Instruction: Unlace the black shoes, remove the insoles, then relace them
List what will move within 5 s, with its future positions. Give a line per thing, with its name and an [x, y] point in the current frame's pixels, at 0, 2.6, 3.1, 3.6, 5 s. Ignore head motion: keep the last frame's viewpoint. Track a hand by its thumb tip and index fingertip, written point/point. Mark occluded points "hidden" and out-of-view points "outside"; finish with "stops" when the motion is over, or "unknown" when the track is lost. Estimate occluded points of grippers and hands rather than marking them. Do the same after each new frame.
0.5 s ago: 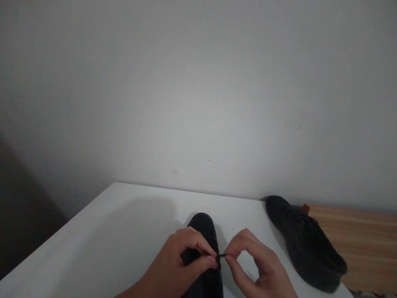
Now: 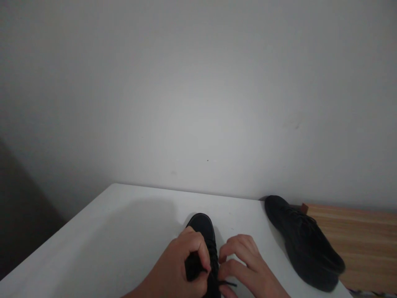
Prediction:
black lace-up shoe: [202, 263] [261, 235] [267, 235] [271, 242] [271, 242]
left hand: [199, 274]/[206, 274] [170, 260]/[175, 267] [167, 252]/[169, 259] [168, 258]/[174, 236] [171, 261]/[176, 252]
right hand: [221, 278]/[221, 282] [282, 222]/[275, 214] [291, 216]/[289, 211] [204, 248]/[198, 242] [204, 259]/[201, 258]

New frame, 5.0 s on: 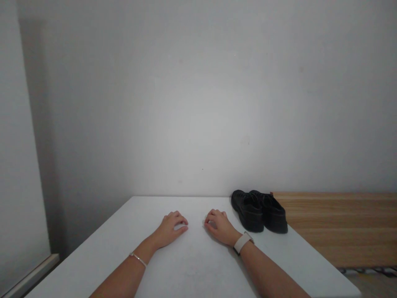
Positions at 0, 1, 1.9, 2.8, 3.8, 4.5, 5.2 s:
black lace-up shoe: [247, 211] [247, 211] [247, 211] [247, 211] [247, 209] [224, 224] [192, 240]
left hand: [186, 227]/[188, 224] [184, 227]/[187, 226] [184, 227]/[187, 226] [184, 227]/[187, 226] [184, 227]/[187, 227] [187, 226]/[188, 227] [189, 216]/[194, 213]
right hand: [207, 225]/[205, 226] [210, 221]/[207, 224] [211, 219]/[208, 222] [210, 219]/[207, 223] [242, 201]/[241, 193] [222, 219]/[222, 224] [187, 256]/[188, 257]

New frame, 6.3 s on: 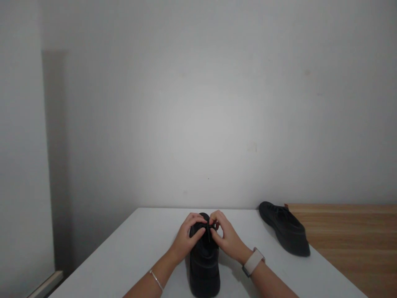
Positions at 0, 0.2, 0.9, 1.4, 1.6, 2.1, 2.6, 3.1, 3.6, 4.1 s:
left hand: [206, 228]/[208, 224] [205, 226]/[207, 224] [210, 231]/[208, 228] [208, 228]/[206, 227] [207, 229]/[206, 228] [207, 228]/[207, 226] [207, 228]/[207, 227] [205, 227]/[205, 227] [194, 212]/[193, 231] [201, 227]/[198, 228]
right hand: [213, 229]/[211, 226] [212, 227]/[210, 226] [212, 224]/[211, 226] [211, 224]/[210, 225] [210, 225]/[209, 225] [211, 224]/[209, 225] [216, 218]/[214, 223] [228, 212]/[223, 218] [213, 220]/[213, 224] [212, 220]/[214, 224]

